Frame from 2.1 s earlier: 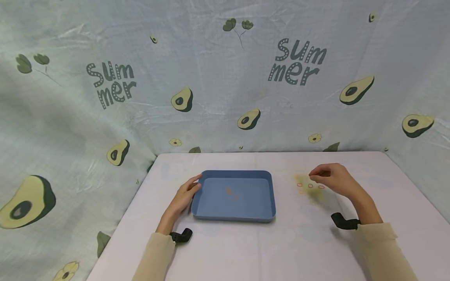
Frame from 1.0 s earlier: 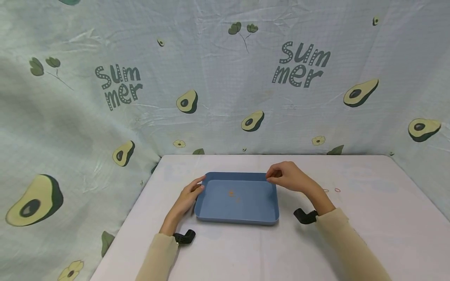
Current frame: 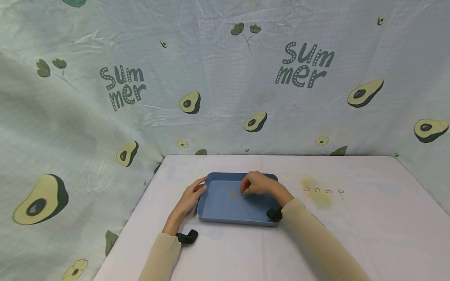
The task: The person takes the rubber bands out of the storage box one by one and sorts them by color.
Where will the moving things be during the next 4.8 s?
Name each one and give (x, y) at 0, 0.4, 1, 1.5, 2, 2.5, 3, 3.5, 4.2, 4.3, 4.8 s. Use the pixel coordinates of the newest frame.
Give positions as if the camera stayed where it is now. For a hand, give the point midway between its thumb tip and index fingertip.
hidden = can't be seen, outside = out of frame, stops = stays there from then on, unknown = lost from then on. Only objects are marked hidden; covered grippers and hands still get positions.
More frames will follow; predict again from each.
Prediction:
small orange rubber band: (241, 201) (241, 201) (243, 201) (242, 200) (242, 200) (241, 200) (241, 199) (241, 196) (247, 191) (248, 191) (253, 187)
right hand: (240, 193) (240, 198) (240, 199) (239, 199) (239, 199) (238, 199) (239, 199) (240, 196) (245, 190) (246, 189) (252, 186)

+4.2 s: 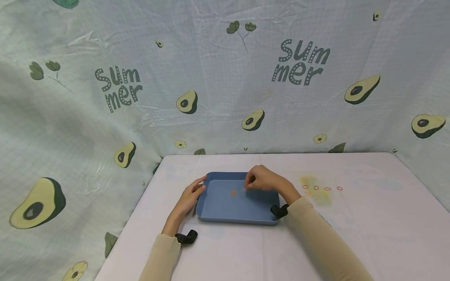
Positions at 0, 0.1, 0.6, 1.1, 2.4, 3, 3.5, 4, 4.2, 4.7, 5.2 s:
small orange rubber band: (245, 190) (246, 190) (252, 186) (259, 184) (290, 187) (302, 190) (314, 192) (319, 194) stops
right hand: (243, 189) (244, 188) (251, 185) (259, 184) (287, 186) (299, 188) (310, 190) (318, 193) stops

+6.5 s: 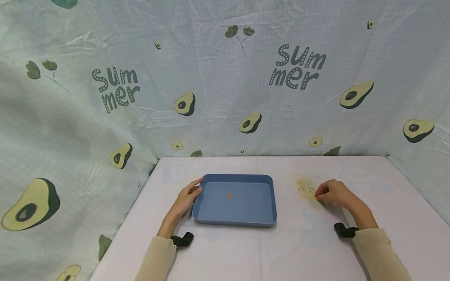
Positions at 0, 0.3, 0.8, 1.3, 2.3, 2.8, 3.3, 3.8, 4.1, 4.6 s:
right hand: (314, 198) (313, 198) (309, 193) (303, 191) (275, 186) (256, 185) (239, 190) (231, 191) (231, 194) (229, 197)

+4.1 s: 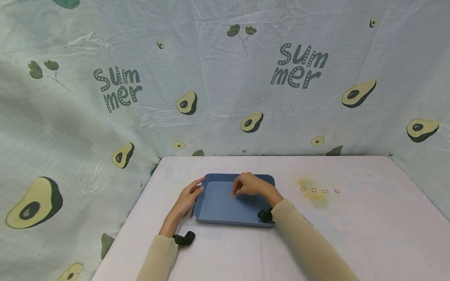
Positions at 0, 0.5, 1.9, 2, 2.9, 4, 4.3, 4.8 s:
small orange rubber band: (232, 196) (233, 196) (233, 196) (234, 195) (240, 189) (256, 185) (261, 184) (272, 184)
right hand: (232, 193) (230, 197) (231, 195) (232, 195) (237, 189) (253, 186) (258, 185) (271, 185)

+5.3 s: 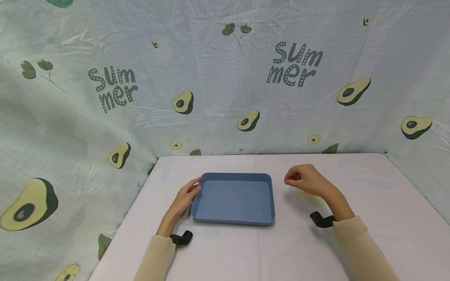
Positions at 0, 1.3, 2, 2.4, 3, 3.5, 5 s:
small orange rubber band: (285, 183) (322, 191) (324, 195) stops
right hand: (282, 183) (318, 190) (322, 196) stops

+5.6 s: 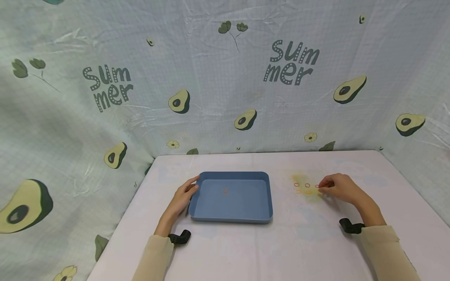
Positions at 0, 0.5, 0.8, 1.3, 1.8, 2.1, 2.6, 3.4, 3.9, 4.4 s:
right hand: (315, 190) (310, 188) (308, 188) (303, 187) (290, 182) (281, 181) (270, 181) (243, 183) (227, 185) (224, 189)

